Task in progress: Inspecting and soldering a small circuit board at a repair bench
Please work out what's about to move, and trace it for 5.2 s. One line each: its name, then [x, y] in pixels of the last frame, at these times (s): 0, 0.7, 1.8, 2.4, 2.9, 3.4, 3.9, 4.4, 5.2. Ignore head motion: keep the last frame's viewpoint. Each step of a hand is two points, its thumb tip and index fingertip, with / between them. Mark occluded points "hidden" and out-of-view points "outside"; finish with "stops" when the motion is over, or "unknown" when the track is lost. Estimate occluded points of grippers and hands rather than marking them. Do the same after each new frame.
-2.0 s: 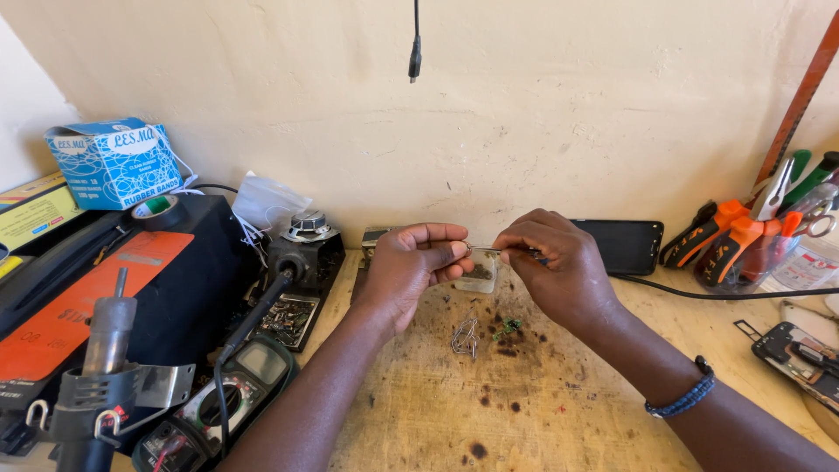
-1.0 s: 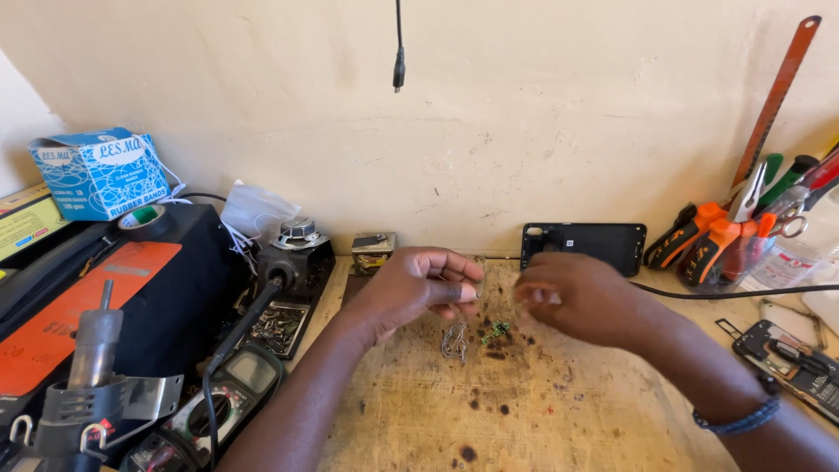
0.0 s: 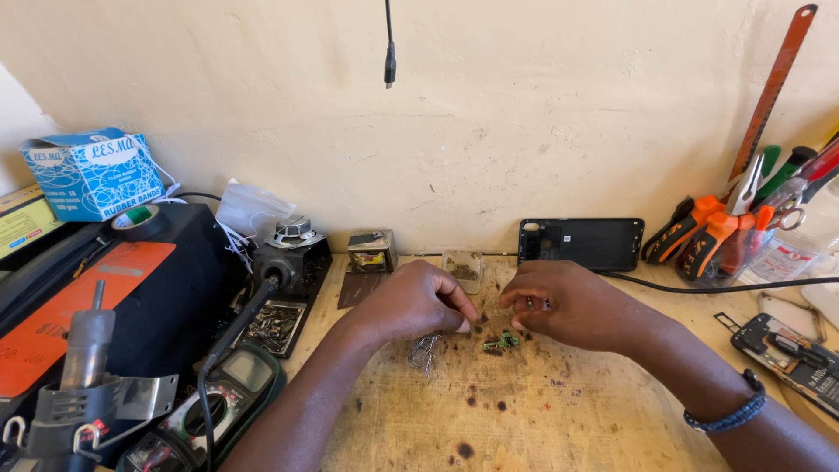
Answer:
black soldering iron: [261, 296] [261, 296] [455, 109] [426, 237] [434, 229] [442, 236] [550, 241] [554, 250] [551, 262]
left hand: [468, 330]/[477, 319] [451, 244]/[453, 240] [399, 251]/[388, 265] [366, 269]/[368, 275] [366, 268]/[363, 278] [367, 281]/[373, 285] [443, 349]/[425, 351] [451, 328]/[464, 320] [468, 309]/[473, 312]
right hand: [509, 314]/[501, 306] [471, 293]/[463, 290] [440, 69]/[449, 84] [416, 219]/[426, 212] [406, 227]/[427, 236] [416, 234]/[436, 242] [525, 221]/[539, 233] [529, 233]/[538, 248] [534, 236]/[542, 255]

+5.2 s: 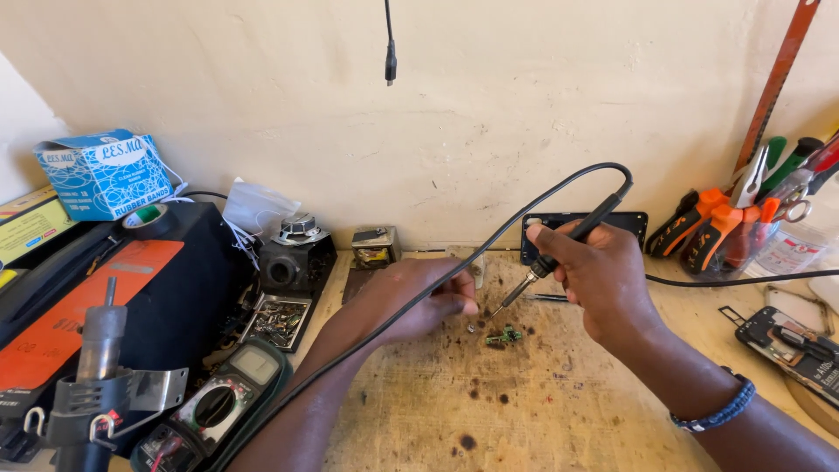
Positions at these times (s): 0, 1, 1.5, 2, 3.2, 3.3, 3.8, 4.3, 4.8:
black soldering iron: [553, 256] [539, 259] [533, 268] [530, 268] [531, 271] [531, 271] [531, 273] [531, 271] [552, 255]
tangled bundle of solder wire: hidden [432, 324] [437, 323] [438, 322] [438, 324] [438, 325] [443, 338] [442, 337] [442, 328]
left hand: [470, 302]/[474, 305] [449, 314]/[448, 316] [447, 308]/[449, 317] [447, 308]/[450, 318] [448, 310]/[449, 319] [449, 310]/[451, 319] [459, 320]/[462, 324] [459, 322]/[460, 324] [451, 318]/[453, 318]
right hand: [535, 229]/[543, 248] [523, 252]/[527, 254] [522, 249]/[523, 259] [522, 253]/[520, 262] [519, 258]/[517, 267] [518, 259]/[517, 268] [514, 261]/[518, 275] [515, 261]/[517, 273] [535, 245]/[539, 255]

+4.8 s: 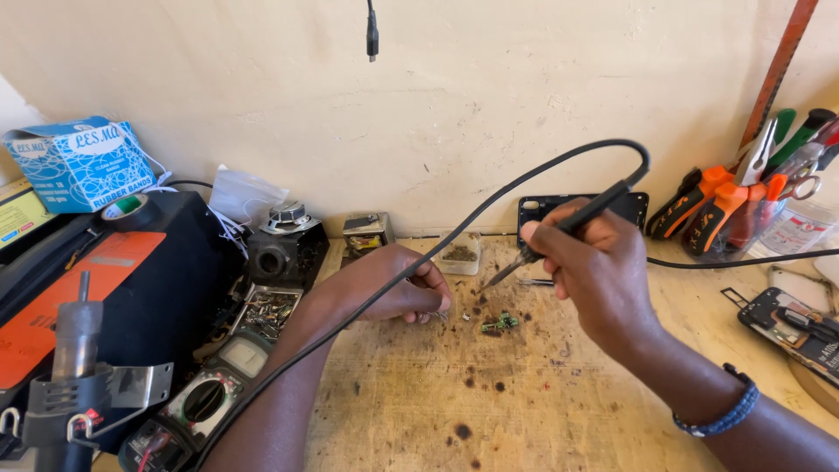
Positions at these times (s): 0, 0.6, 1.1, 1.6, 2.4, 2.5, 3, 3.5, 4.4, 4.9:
black soldering iron: [548, 240] [534, 258] stops
right hand: [530, 229]/[534, 241] [520, 246]/[523, 257] stops

